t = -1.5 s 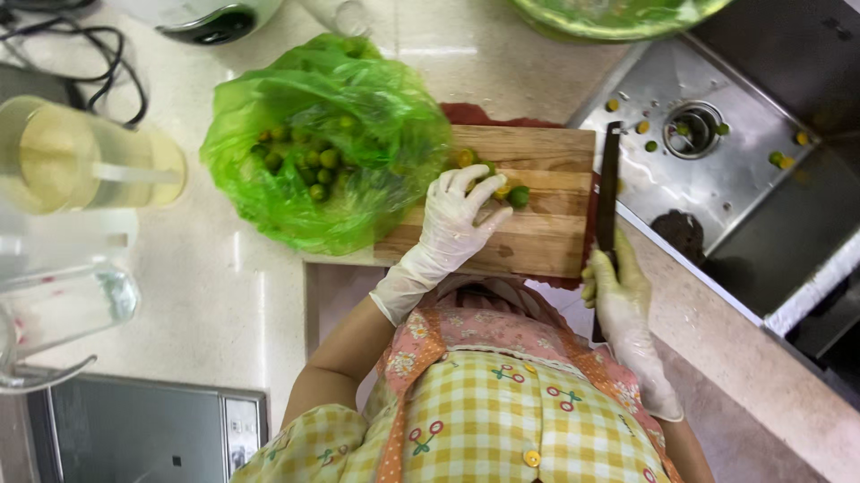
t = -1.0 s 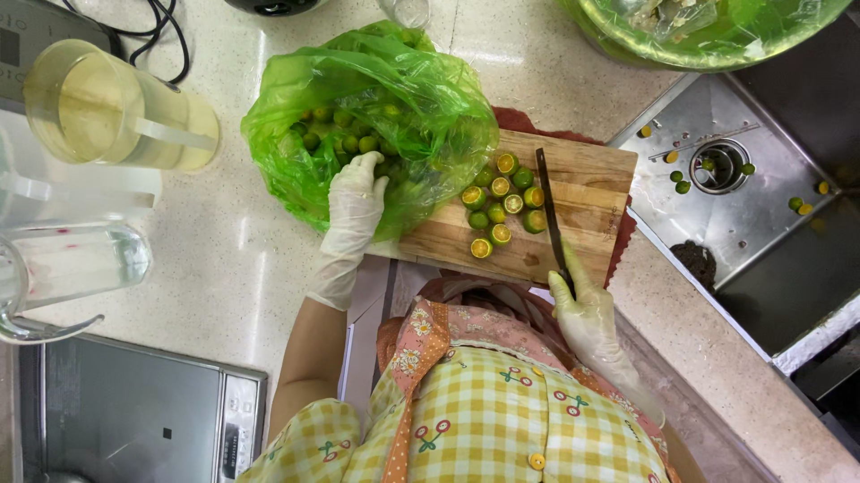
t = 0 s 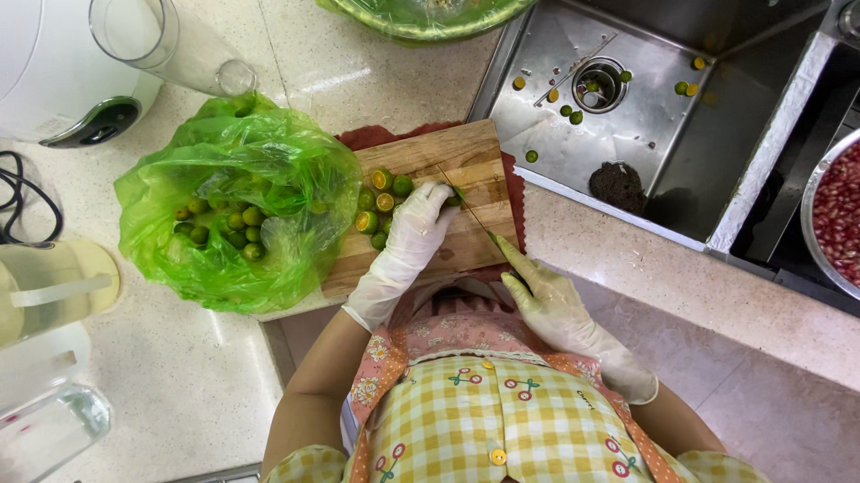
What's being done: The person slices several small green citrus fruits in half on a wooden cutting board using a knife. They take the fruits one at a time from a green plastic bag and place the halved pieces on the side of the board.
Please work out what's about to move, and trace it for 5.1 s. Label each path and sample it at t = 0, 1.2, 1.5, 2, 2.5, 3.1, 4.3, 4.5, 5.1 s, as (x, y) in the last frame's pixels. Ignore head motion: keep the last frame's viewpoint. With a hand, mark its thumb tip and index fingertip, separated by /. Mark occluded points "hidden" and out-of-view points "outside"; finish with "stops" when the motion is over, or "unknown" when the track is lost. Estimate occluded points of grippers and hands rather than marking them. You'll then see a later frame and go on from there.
dark-bladed kitchen knife: (481, 225) (458, 207) (477, 209) (485, 225) (477, 216) (465, 212) (487, 224) (472, 195) (554, 181)
small green citrus fruit: hidden (265, 201) (393, 202) (457, 200) (451, 205) (438, 192) hidden hidden hidden
small green citrus fruit: hidden hidden hidden hidden hidden hidden (457, 195) (458, 194) (425, 205)
left hand: (455, 208)/(450, 196) (271, 213)/(248, 198) (388, 226)/(371, 201) (458, 211)/(455, 195) (452, 213)/(449, 198) (247, 214)/(230, 195) (458, 204)/(453, 189) (460, 204)/(456, 189) (421, 217)/(409, 198)
right hand: (505, 281)/(502, 240) (477, 266)/(481, 226) (493, 270)/(499, 232) (507, 284)/(508, 241) (504, 261)/(505, 224) (480, 270)/(485, 232) (509, 279)/(509, 237) (492, 248)/(493, 208) (549, 237)/(560, 202)

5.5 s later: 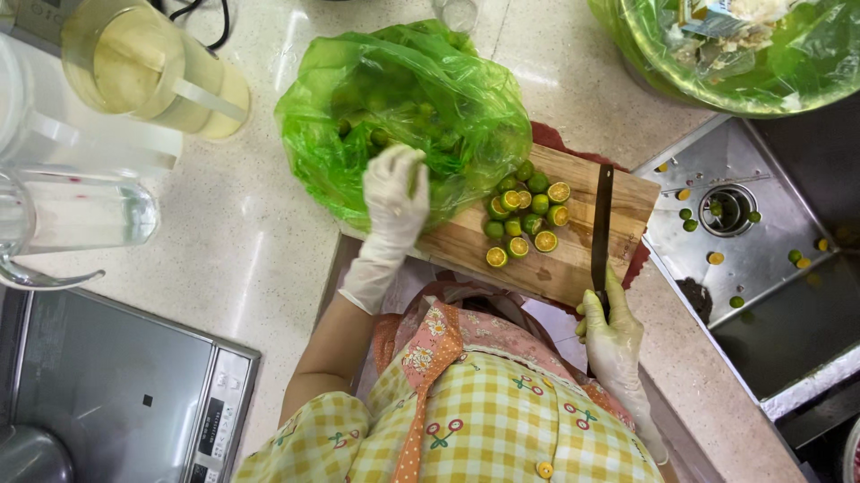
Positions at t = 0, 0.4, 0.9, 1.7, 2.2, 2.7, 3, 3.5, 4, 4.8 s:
dark-bladed kitchen knife: (599, 239) (596, 233) (596, 248) (605, 271) (604, 231) (597, 248) (591, 237) (594, 252) (630, 263) (632, 257)
small green citrus fruit: hidden hidden (437, 190) (577, 228) (579, 229) (578, 212) (578, 212) (578, 212) hidden hidden
small green citrus fruit: hidden hidden hidden hidden hidden hidden (395, 156) (501, 190) (605, 232) (609, 228)
left hand: (424, 162)/(418, 150) (370, 115)/(358, 95) (449, 205)/(433, 172) (586, 241)/(594, 225) (584, 241)/(592, 228) (447, 157)/(448, 143) (390, 175)/(383, 156) (500, 213)/(506, 174) (603, 241)/(613, 225) (611, 241)/(613, 224)
right hand: (586, 296)/(606, 264) (581, 292)/(602, 260) (581, 304)/(602, 273) (602, 333)/(619, 296) (599, 281)/(614, 246) (584, 303)/(604, 272) (578, 294)/(599, 262) (584, 308)/(605, 277) (618, 324)/(640, 289) (626, 319)/(643, 283)

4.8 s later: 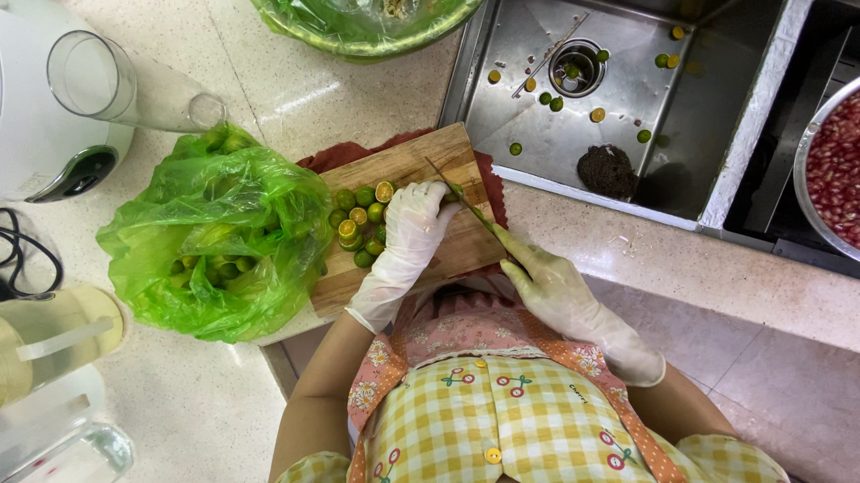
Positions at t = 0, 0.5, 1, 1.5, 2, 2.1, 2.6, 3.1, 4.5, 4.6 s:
dark-bladed kitchen knife: (474, 212) (515, 191) (441, 213) (443, 211) (443, 208) (445, 209) (443, 210) (464, 208) (437, 217) (430, 215)
green plastic bag of citrus: (218, 235) (218, 235) (218, 235) (243, 236) (234, 219) (218, 225) (206, 245) stops
small green citrus fruit: (451, 193) (439, 204) (427, 216) (427, 216) (427, 216) (427, 216) (427, 216) hidden hidden hidden
small green citrus fruit: hidden hidden hidden hidden hidden hidden (244, 260) (437, 202) (407, 217) (407, 217)
left hand: (458, 204)/(444, 193) (435, 220)/(430, 198) (223, 267)/(200, 259) (210, 285)/(157, 308) (167, 244)/(152, 247) (154, 251)/(105, 260) (250, 261)/(225, 244) (442, 212)/(435, 194) (268, 239)/(245, 227) (260, 236)/(240, 225)
right hand: (505, 267)/(499, 225) (524, 241)/(530, 207) (466, 265)/(462, 224) (469, 264)/(464, 224) (469, 260)/(466, 220) (470, 262)/(468, 222) (468, 263)/(464, 222) (490, 267)/(489, 225) (459, 270)/(456, 232) (454, 270)/(452, 231)

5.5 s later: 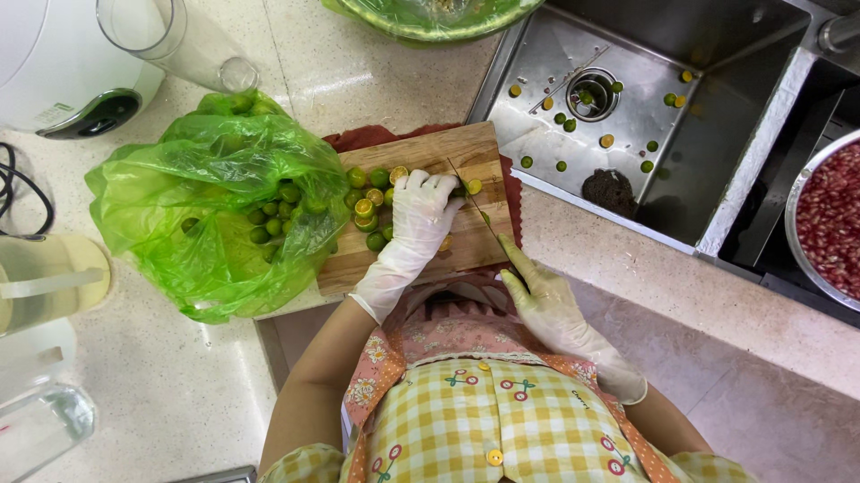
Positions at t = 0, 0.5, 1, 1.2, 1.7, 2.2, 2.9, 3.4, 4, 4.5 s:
dark-bladed kitchen knife: (485, 220) (510, 213) (471, 213) (463, 212) (457, 210) (454, 212) (456, 209) (453, 211) (458, 213) (482, 208)
green plastic bag of citrus: (222, 205) (222, 205) (222, 205) (222, 205) (228, 187) (214, 202) (213, 196) (204, 209) stops
small green citrus fruit: (458, 190) (437, 209) (372, 209) (372, 209) (372, 209) (372, 209) (372, 209) (372, 209) (372, 209) hidden
small green citrus fruit: hidden hidden hidden hidden hidden hidden hidden (263, 151) (215, 202) (452, 199)
left hand: (460, 203)/(454, 184) (457, 208)/(452, 184) (283, 238)/(267, 219) (285, 237)/(272, 219) (277, 108)/(272, 89) (224, 190)/(217, 180) (281, 136)/(286, 114) (288, 161)/(275, 143) (244, 203)/(232, 168) (456, 208)/(455, 188)
right hand: (501, 277)/(504, 235) (521, 258)/(526, 224) (482, 270)/(488, 235) (474, 269)/(482, 232) (469, 265)/(474, 224) (470, 264)/(474, 226) (471, 261)/(475, 223) (471, 262)/(474, 222) (474, 265)/(477, 227) (494, 265)/(500, 226)

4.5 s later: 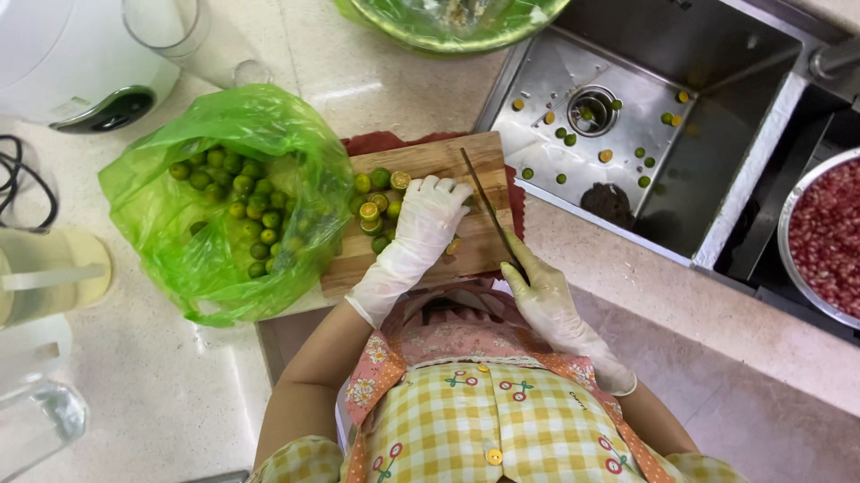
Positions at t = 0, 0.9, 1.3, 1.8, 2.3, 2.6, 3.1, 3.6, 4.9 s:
dark-bladed kitchen knife: (492, 212) (498, 220) (488, 221) (460, 220) (489, 210) (500, 223) (504, 226) (496, 221) (482, 218)
small green citrus fruit: (466, 200) (451, 207) (429, 208) (429, 208) hidden hidden hidden hidden hidden
small yellow-green citrus fruit: hidden hidden hidden (252, 227) (465, 198) (472, 197) (473, 196) (468, 194) (445, 176)
left hand: (467, 211)/(467, 192) (469, 212)/(459, 195) (270, 218)/(249, 203) (259, 225)/(236, 218) (468, 210)/(459, 191) (474, 213)/(470, 191) (476, 210)/(470, 192) (472, 206)/(466, 187) (424, 213)/(418, 185)
right hand: (503, 268)/(509, 230) (517, 265)/(516, 234) (497, 278)/(504, 242) (477, 275)/(480, 237) (499, 270)/(505, 232) (515, 284)/(519, 242) (521, 285)/(523, 244) (512, 264)/(514, 227) (492, 275)/(499, 240)

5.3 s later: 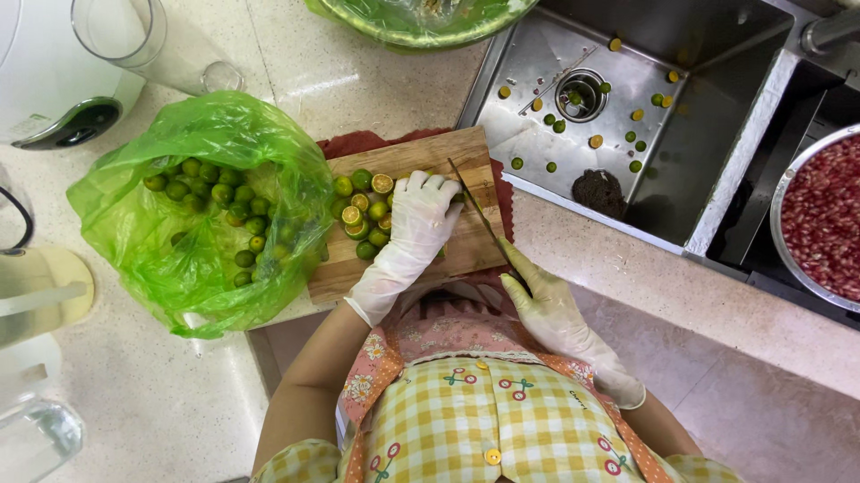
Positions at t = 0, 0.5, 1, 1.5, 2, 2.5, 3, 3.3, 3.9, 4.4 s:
dark-bladed kitchen knife: (484, 219) (469, 207) (511, 209) (469, 216) (469, 220) (471, 225) (491, 220) (489, 223) (536, 203) (459, 224)
small green citrus fruit: hidden hidden hidden (285, 245) (283, 241) (305, 229) (466, 195) (461, 198) (454, 208) (437, 225)
left hand: (459, 206)/(456, 191) (456, 206)/(453, 192) (392, 209)/(379, 193) (281, 261)/(276, 238) (284, 258)/(264, 234) (314, 256)/(286, 212) (467, 211)/(464, 190) (466, 212)/(458, 194) (457, 226)/(446, 200) (257, 225)/(241, 203)
right hand: (504, 282)/(505, 240) (485, 258)/(486, 220) (521, 268)/(528, 231) (481, 274)/(486, 237) (481, 277)/(485, 236) (485, 280)/(488, 242) (508, 279)/(512, 237) (511, 283)/(510, 243) (528, 259)/(536, 224) (472, 279)/(475, 242)

